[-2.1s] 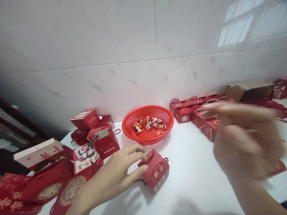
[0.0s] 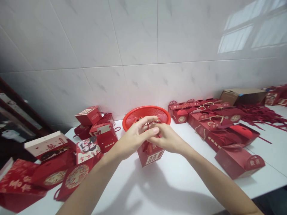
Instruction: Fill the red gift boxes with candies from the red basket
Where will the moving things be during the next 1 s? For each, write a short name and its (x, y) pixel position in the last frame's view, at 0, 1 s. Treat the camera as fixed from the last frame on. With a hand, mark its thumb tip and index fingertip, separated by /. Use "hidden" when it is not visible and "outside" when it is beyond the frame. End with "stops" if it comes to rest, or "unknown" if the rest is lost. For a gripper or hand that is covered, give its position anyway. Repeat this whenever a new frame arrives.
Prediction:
small red gift box with cord handles: (150, 150) outside
left hand: (160, 128)/(160, 119) (151, 160)/(153, 156)
right hand: (145, 137)/(153, 141) outside

